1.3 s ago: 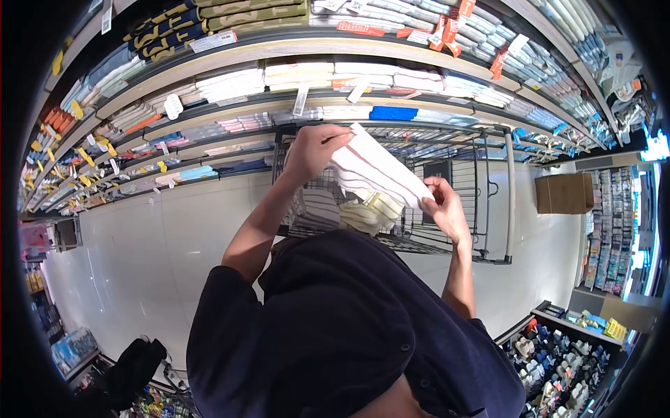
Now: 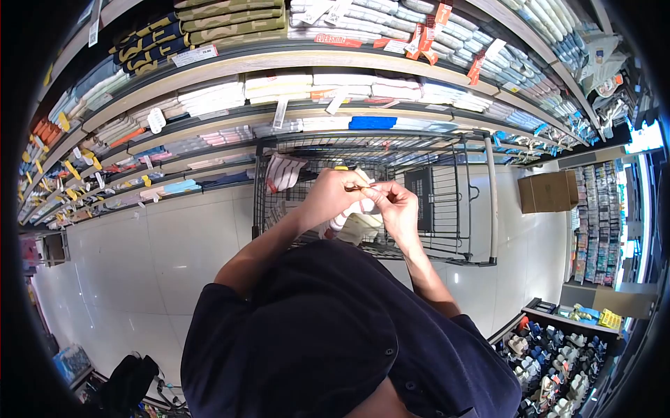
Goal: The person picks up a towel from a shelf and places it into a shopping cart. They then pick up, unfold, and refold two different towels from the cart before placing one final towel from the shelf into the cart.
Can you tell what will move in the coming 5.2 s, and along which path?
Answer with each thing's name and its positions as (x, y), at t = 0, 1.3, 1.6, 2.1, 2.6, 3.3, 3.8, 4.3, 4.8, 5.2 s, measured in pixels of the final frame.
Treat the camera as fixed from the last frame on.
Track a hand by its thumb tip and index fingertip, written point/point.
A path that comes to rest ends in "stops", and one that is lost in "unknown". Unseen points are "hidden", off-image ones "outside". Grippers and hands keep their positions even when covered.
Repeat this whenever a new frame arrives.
white towel with dark pink stripes: (354, 203) (371, 200) (376, 201) (398, 184) (355, 204) (353, 196) (353, 196) (371, 195) (360, 167) (350, 166)
left hand: (367, 194)/(366, 190) (306, 186)/(309, 185) (318, 183)/(322, 180) (336, 172)/(344, 166) (319, 222)/(321, 220) (327, 170)/(327, 168) (325, 180)/(326, 177) (327, 195)/(324, 191) (359, 190)/(365, 175) (353, 184)/(366, 170)
right hand: (368, 192)/(370, 191) (443, 200)/(446, 199) (443, 201)/(445, 198) (446, 197)/(452, 191) (385, 241)/(382, 239) (381, 190)/(383, 192) (383, 190)/(385, 189) (413, 193)/(417, 188) (351, 204)/(351, 192) (353, 163)/(361, 152)

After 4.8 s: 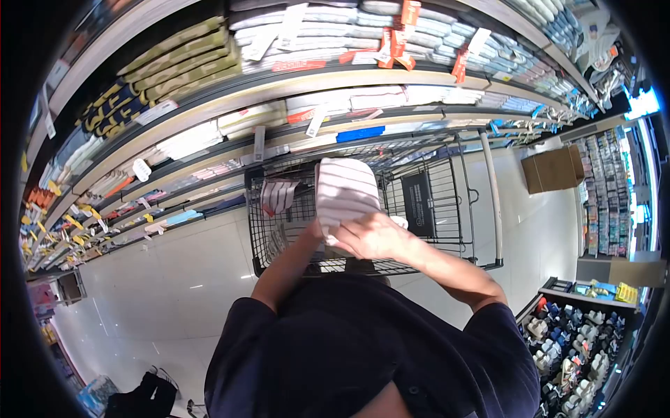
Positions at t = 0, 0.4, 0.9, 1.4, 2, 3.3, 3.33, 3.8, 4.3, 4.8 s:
white towel with dark pink stripes: (347, 195) (333, 200) (338, 181) (392, 176) (383, 101) (376, 95) stops
cream towel with yellow stripes: (366, 227) (366, 227) (366, 227) (366, 227) (366, 227) (366, 227) (366, 227) (372, 225) (378, 224) (380, 210)
left hand: (350, 214)/(355, 198) (340, 216)/(352, 199) (335, 184)/(347, 172) (380, 165)/(373, 138) (358, 84)/(346, 75) (348, 219)/(346, 220) (350, 221)/(349, 221) (367, 224)/(355, 221) (376, 222)/(370, 216) (356, 234)/(361, 230)
right hand: (338, 241)/(336, 230) (335, 200)/(341, 186) (349, 181)/(359, 162) (421, 171)/(404, 157) (414, 101)/(405, 99) (433, 254)/(431, 253) (432, 256)/(431, 255) (430, 257)/(430, 256) (436, 249)/(435, 248) (439, 251)/(438, 248)

